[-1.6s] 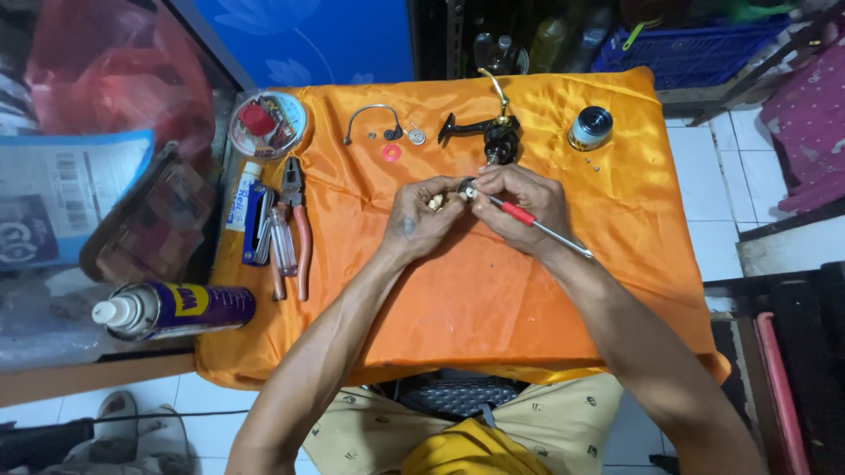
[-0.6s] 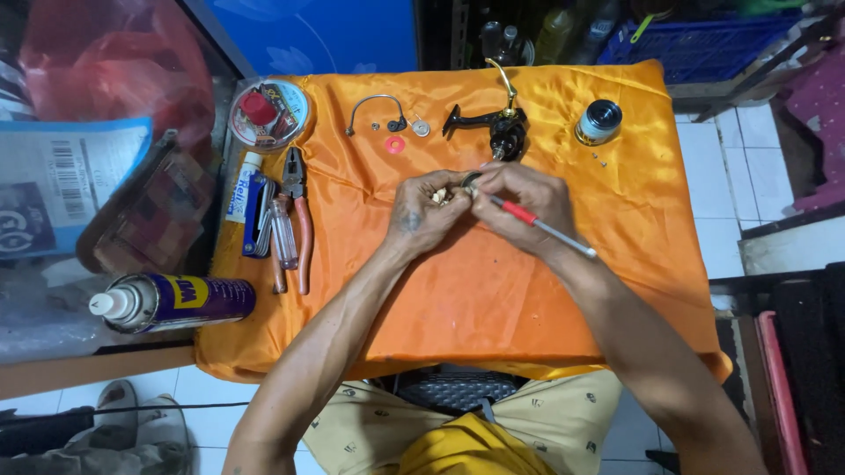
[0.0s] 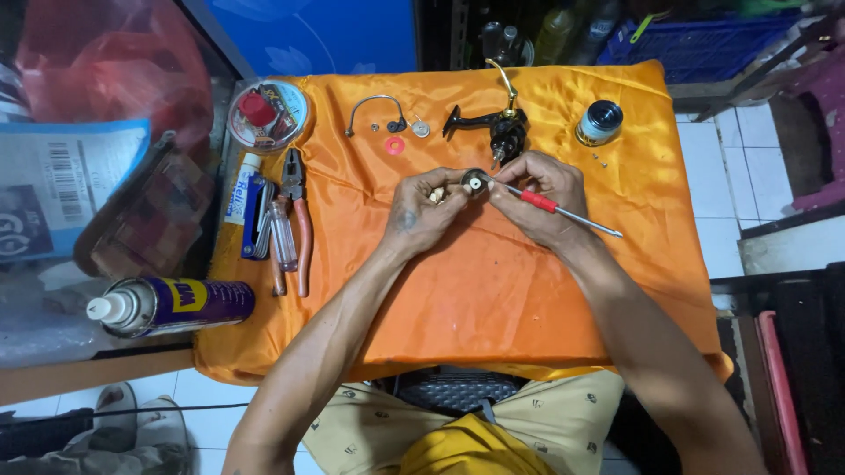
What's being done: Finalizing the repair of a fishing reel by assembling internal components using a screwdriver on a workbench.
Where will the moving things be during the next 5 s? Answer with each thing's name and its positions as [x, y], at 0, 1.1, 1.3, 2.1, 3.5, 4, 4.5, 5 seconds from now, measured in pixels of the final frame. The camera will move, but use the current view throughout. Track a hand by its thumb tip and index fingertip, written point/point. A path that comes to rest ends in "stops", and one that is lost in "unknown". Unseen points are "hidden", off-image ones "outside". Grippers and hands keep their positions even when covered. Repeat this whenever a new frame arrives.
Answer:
red-handled screwdriver: [545, 205] [519, 209] [461, 199] [451, 192] [447, 194] [445, 202] [443, 200] [469, 175]
round metal reel gear: [475, 182] [454, 171] [392, 173] [384, 189] stops
left hand: [470, 189]/[478, 173] [444, 178]/[453, 166] [382, 180]/[392, 161] [375, 197]/[383, 184] [378, 204]/[384, 197] [378, 202]/[384, 194] [375, 200]/[384, 194] [380, 195]/[391, 185]
right hand: [490, 190]/[501, 183] [465, 183]/[470, 173] [400, 182]/[404, 171] [404, 188]/[402, 176] [405, 189]/[403, 184] [399, 197]/[399, 192] [398, 196]/[397, 189] [419, 171]/[412, 167]

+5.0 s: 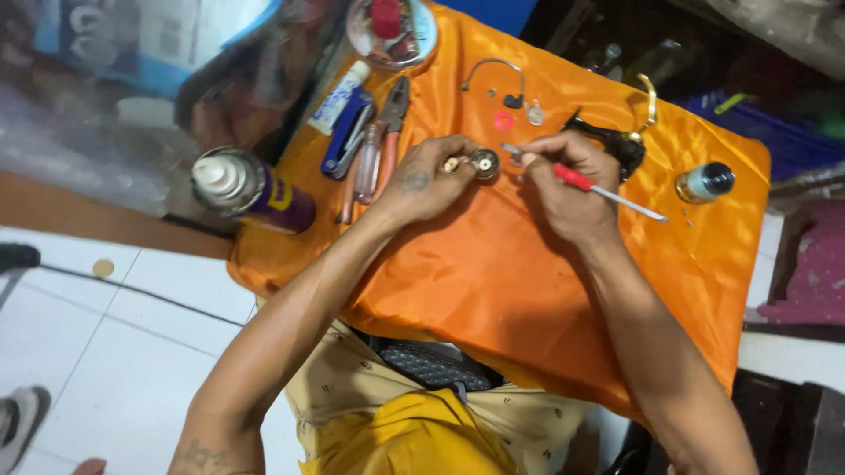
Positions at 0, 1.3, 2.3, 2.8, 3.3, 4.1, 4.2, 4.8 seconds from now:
red-handled screwdriver: [580, 182] [573, 224] [567, 224] stops
round metal reel gear: [485, 164] [505, 185] stops
left hand: [476, 164]/[488, 159] [495, 184]/[501, 186] stops
right hand: [528, 158]/[525, 150] [525, 200]/[529, 198] [520, 199]/[526, 200] stops

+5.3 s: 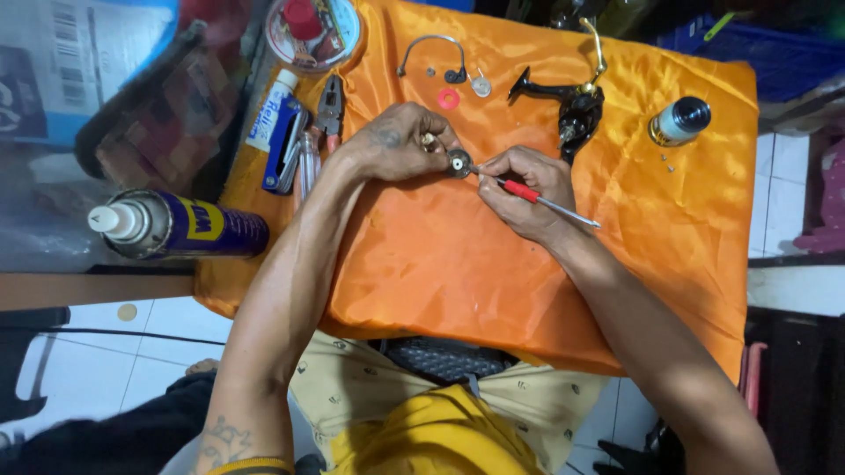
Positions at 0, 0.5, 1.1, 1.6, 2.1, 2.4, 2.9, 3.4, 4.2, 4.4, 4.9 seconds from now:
red-handled screwdriver: [528, 195] [527, 197] [525, 200] [521, 199] [521, 201] [510, 201] [519, 192] [523, 189] [513, 198] stops
right hand: [478, 175]/[487, 175] [481, 177]/[487, 177] [477, 180]/[484, 180] [476, 188]/[475, 176] [475, 176]/[472, 172] [470, 175]/[465, 161] [473, 167]/[469, 153] [479, 175]/[483, 173] stops

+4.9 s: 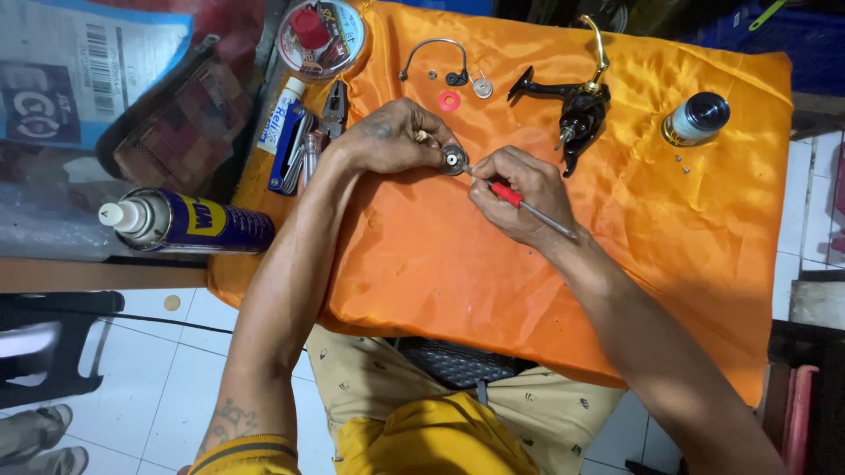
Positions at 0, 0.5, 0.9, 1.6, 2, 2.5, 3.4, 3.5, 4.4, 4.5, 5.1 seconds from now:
red-handled screwdriver: [514, 199] [513, 202] [517, 197] [513, 199] [514, 198] [516, 195] [524, 194] [536, 184] [520, 199] [518, 204] [516, 208]
left hand: [446, 168]/[458, 157] [451, 169]/[462, 159] [451, 170]/[458, 160] [445, 170]/[449, 164] [447, 168]/[452, 164] [452, 168]/[456, 162] [448, 169]/[443, 162] [459, 152]/[461, 151] [439, 173]/[429, 171] stops
right hand: [476, 178]/[481, 181] [476, 181]/[481, 184] [476, 178]/[481, 178] [474, 180]/[478, 178] [473, 181]/[477, 180] [475, 178]/[480, 176] [479, 177]/[480, 174] [496, 160]/[496, 161] [475, 182]/[482, 180] [471, 187]/[476, 186] [473, 188]/[477, 189]

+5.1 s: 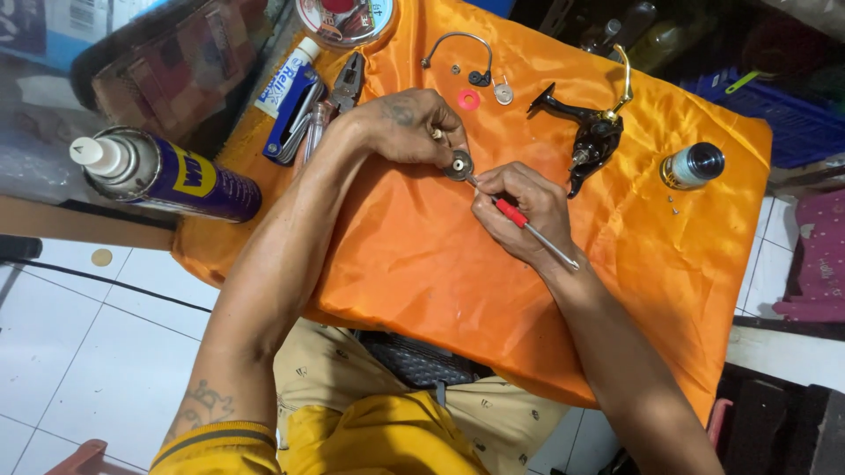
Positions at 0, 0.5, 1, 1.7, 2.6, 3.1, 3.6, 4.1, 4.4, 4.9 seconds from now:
red-handled screwdriver: [518, 219] [517, 217] [518, 213] [516, 219] [527, 204] [522, 208] stops
left hand: [448, 168]/[439, 167] [451, 170]/[449, 168] [448, 167]/[452, 166] [450, 166]/[441, 164] [445, 159]/[443, 159] [451, 165]/[455, 158] [456, 168]/[451, 156] [456, 173]/[465, 147] [462, 177]/[469, 158] [457, 178]/[467, 157]
right hand: [478, 192]/[482, 194] [478, 189]/[482, 190] [480, 187]/[485, 187] [479, 191]/[483, 192] [485, 175]/[490, 180] [481, 180]/[490, 179] [480, 183]/[489, 183] stops

